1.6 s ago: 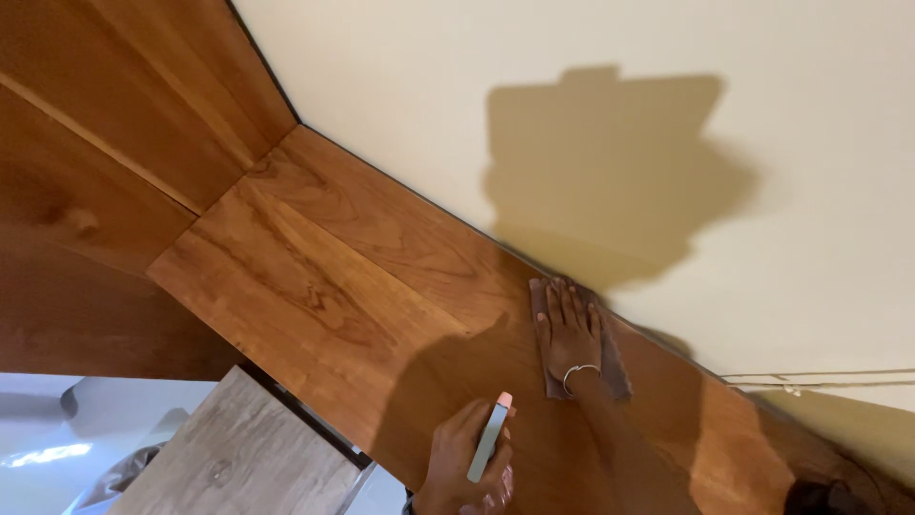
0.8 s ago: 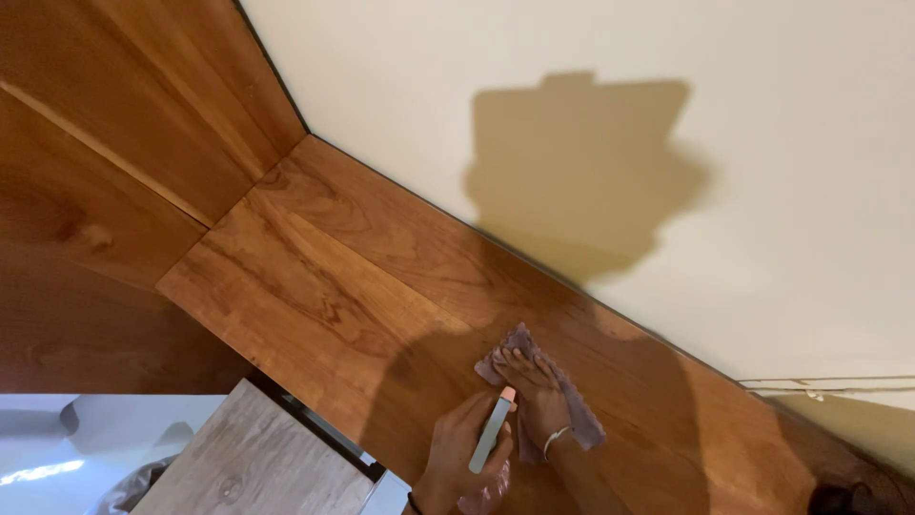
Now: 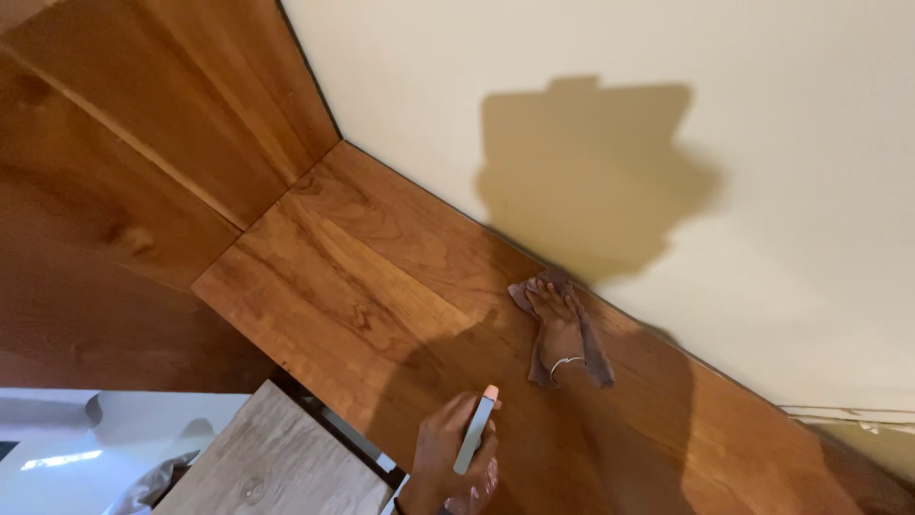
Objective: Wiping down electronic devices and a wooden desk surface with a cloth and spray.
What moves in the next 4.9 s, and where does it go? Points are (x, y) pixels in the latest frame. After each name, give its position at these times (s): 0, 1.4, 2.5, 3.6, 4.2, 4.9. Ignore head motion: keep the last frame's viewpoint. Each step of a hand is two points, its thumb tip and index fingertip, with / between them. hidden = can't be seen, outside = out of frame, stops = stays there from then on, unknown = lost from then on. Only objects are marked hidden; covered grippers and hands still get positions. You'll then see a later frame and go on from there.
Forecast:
purple cleaning cloth: (562, 329) (550, 315) (529, 371) (415, 380) (494, 474) (406, 408)
pink spray bottle with grey trigger head: (475, 454) (460, 434) (434, 464) (380, 512) outside outside
left hand: (490, 437)/(499, 405) (475, 421)/(481, 395) (449, 448)/(454, 417) (393, 487)/(397, 448) (394, 488)/(396, 465) outside/(353, 481)
right hand: (540, 314)/(527, 289) (512, 295)/(528, 264) (489, 363)/(493, 326) (372, 395)/(368, 359) (462, 491)/(433, 455) (384, 422)/(354, 385)

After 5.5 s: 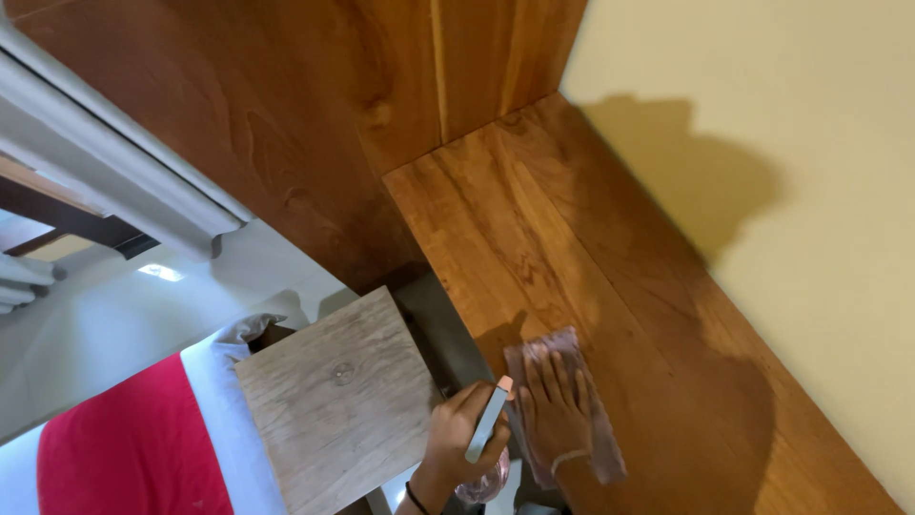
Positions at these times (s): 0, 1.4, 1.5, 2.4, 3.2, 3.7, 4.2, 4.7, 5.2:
purple cleaning cloth: (562, 405) (538, 368) (563, 382) (662, 310) (685, 337) (689, 335) (687, 331) (616, 268) (580, 288)
pink spray bottle with grey trigger head: (485, 442) (511, 430) (525, 417) (588, 348) (566, 339) (570, 325) (561, 331) (546, 342) (524, 338)
left hand: (499, 425)/(512, 401) (528, 413)/(541, 387) (545, 404)/(558, 379) (609, 340)/(619, 321) (589, 303)/(579, 304) (592, 287)/(584, 283) (582, 293)/(586, 283) (566, 323)/(568, 310) (538, 324)/(547, 303)
right hand: (523, 395)/(532, 357) (496, 383)/(487, 349) (518, 386)/(514, 350) (628, 281)/(652, 255) (660, 307)/(670, 284) (665, 304)/(676, 279) (655, 299)/(680, 272) (585, 243)/(606, 217) (540, 279)/(546, 248)

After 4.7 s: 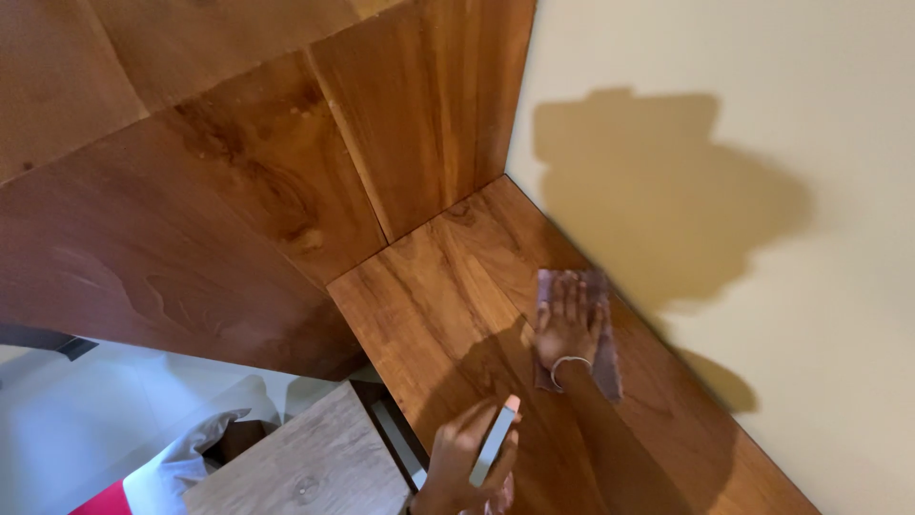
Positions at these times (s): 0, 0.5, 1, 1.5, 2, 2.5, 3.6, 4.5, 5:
purple cleaning cloth: (576, 332) (537, 363) (525, 350) (457, 356) (470, 435) (433, 370) (439, 279) (413, 308) (498, 254)
pink spray bottle with grey trigger head: (492, 459) (467, 458) (453, 478) (421, 493) (420, 489) (387, 449) (383, 427) (392, 406) (419, 361)
left hand: (512, 434)/(514, 417) (482, 439)/(490, 414) (466, 464)/(475, 441) (433, 483)/(444, 450) (434, 477)/(438, 458) (398, 435)/(405, 413) (394, 420)/(401, 391) (403, 396)/(405, 370) (429, 343)/(434, 320)
right hand: (542, 308)/(562, 279) (497, 357)/(501, 322) (488, 334)/(506, 299) (420, 368)/(407, 333) (428, 446)/(412, 407) (396, 376)/(388, 338) (405, 266)/(411, 241) (381, 315)/(358, 308) (477, 250)/(454, 226)

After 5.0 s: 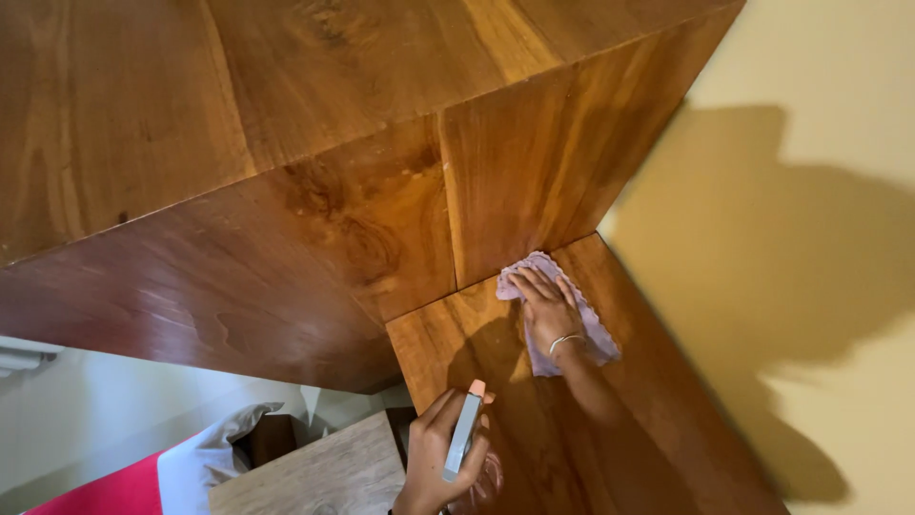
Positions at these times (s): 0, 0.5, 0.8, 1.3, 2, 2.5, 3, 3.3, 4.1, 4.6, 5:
purple cleaning cloth: (555, 315) (515, 350) (516, 339) (583, 291) (605, 301) (643, 365) (630, 409) (607, 393) (544, 348) (537, 415) (556, 415)
pink spray bottle with grey trigger head: (467, 446) (482, 426) (481, 424) (483, 426) (489, 433) (503, 450) (509, 449) (511, 453) (471, 460) (466, 487) (467, 497)
left hand: (481, 427)/(490, 401) (494, 408)/(503, 379) (494, 407)/(502, 378) (492, 420)/(504, 388) (499, 426)/(510, 393) (515, 430)/(527, 406) (519, 439)/(535, 402) (523, 447)/(536, 408) (486, 454)/(499, 416) (480, 474)/(494, 443) (480, 483)/(493, 452)
right hand: (532, 306)/(513, 276) (473, 380)/(458, 346) (486, 342)/(468, 327) (560, 274)/(541, 254) (570, 278)/(593, 251) (607, 335)/(641, 308) (596, 370)/(637, 351) (573, 357)/(613, 335) (502, 337)/(516, 302) (500, 411)/(492, 373) (532, 396)/(519, 378)

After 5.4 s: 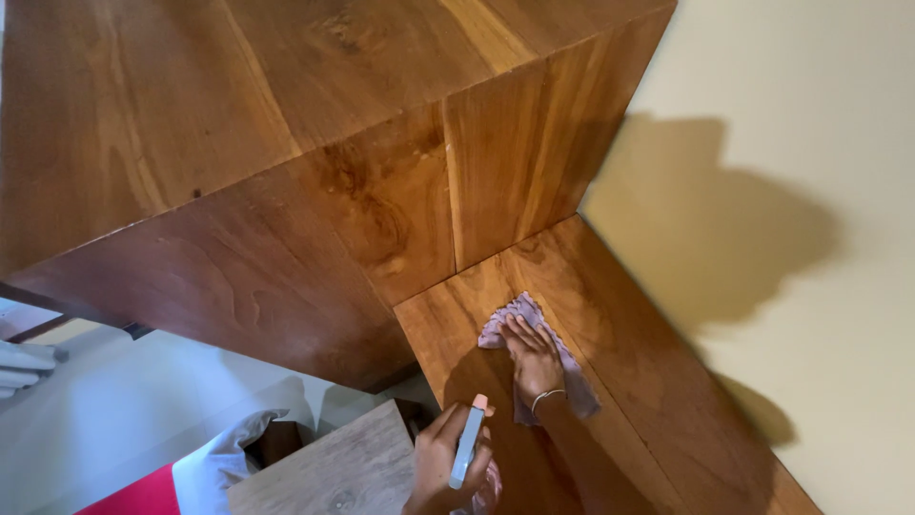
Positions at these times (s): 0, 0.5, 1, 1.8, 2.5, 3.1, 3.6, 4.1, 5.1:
purple cleaning cloth: (538, 358) (492, 395) (555, 402) (500, 400) (565, 459) (598, 441) outside outside (576, 420)
pink spray bottle with grey trigger head: (472, 456) (460, 477) (464, 487) (460, 479) (490, 514) outside outside outside outside
left hand: (482, 440)/(491, 413) (472, 459)/(480, 429) (476, 474)/(485, 440) (471, 463)/(479, 433) (506, 498)/(516, 469) (522, 499)/(525, 490) (571, 496)/(550, 512) (601, 503)/(595, 512) (532, 507)/(535, 494)
right hand: (511, 348)/(501, 326) (463, 419)/(444, 371) (521, 393)/(516, 362) (465, 415)/(447, 374) (524, 450)/(526, 408) (560, 424)/(573, 385) outside outside/(642, 487) (531, 408)/(537, 372)

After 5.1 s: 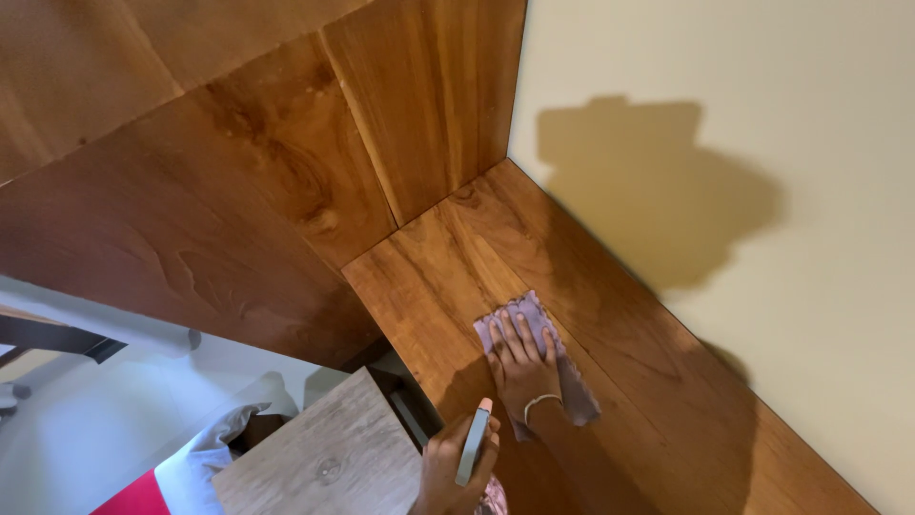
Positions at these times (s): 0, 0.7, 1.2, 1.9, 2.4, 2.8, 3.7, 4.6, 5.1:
purple cleaning cloth: (535, 362) (536, 350) (496, 372) (515, 368) (458, 364) (472, 411) (489, 400) (571, 384) (579, 384)
pink spray bottle with grey trigger head: (476, 459) (458, 469) (453, 478) (440, 476) (424, 483) (428, 477) (450, 462) (484, 465) (500, 446)
left hand: (492, 444)/(494, 431) (474, 458)/(474, 446) (465, 466)/(467, 454) (454, 464)/(453, 451) (438, 471)/(440, 461) (440, 463)/(441, 453) (458, 452)/(467, 432) (499, 445)/(502, 423) (516, 432)/(519, 418)
right hand: (491, 357)/(493, 322) (498, 344)/(499, 310) (451, 379)/(441, 345) (481, 371)/(469, 338) (420, 374)/(408, 342) (433, 438)/(414, 396) (458, 429)/(432, 381) (534, 363)/(549, 328) (539, 367)/(550, 330)

